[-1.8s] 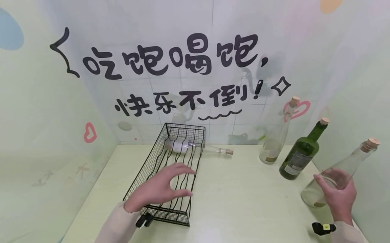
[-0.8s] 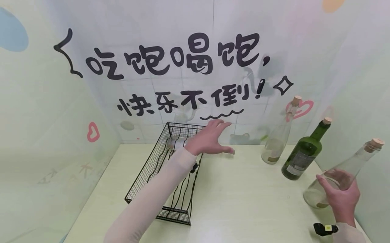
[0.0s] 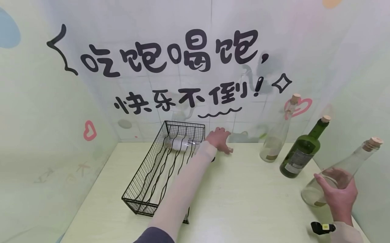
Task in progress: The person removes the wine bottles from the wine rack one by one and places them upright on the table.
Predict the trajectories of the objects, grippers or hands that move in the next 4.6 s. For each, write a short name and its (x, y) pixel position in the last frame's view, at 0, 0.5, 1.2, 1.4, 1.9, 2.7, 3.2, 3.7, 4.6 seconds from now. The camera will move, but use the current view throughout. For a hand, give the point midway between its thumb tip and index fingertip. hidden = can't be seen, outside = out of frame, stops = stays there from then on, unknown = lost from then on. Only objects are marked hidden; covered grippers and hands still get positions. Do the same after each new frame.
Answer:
clear glass bottle with cork and white label: (193, 145) (193, 145) (194, 145) (195, 144) (201, 145) (214, 148) (223, 147) (226, 141) (230, 130)
left hand: (225, 143) (217, 150) (213, 151) (213, 152) (217, 152) (233, 153) (242, 146) (243, 135) (233, 110)
right hand: (318, 171) (318, 172) (318, 172) (318, 172) (317, 171) (317, 172) (318, 172) (318, 172) (331, 170)

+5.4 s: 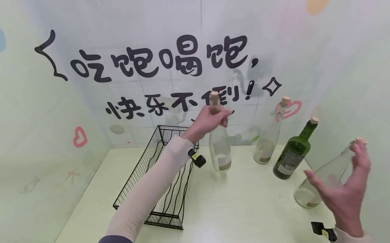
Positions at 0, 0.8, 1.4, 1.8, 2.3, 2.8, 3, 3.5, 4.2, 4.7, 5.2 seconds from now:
clear glass bottle with cork and white label: (219, 140) (226, 160) (230, 167) (231, 169) (243, 162) (262, 152) (265, 150) (268, 149) stops
left hand: (223, 115) (232, 137) (239, 149) (243, 153) (224, 146) (189, 166) (181, 180) (168, 216) (164, 214) stops
right hand: (320, 157) (229, 152) (215, 162) (217, 162) (227, 161) (245, 150) (249, 148) (253, 146) (255, 146) stops

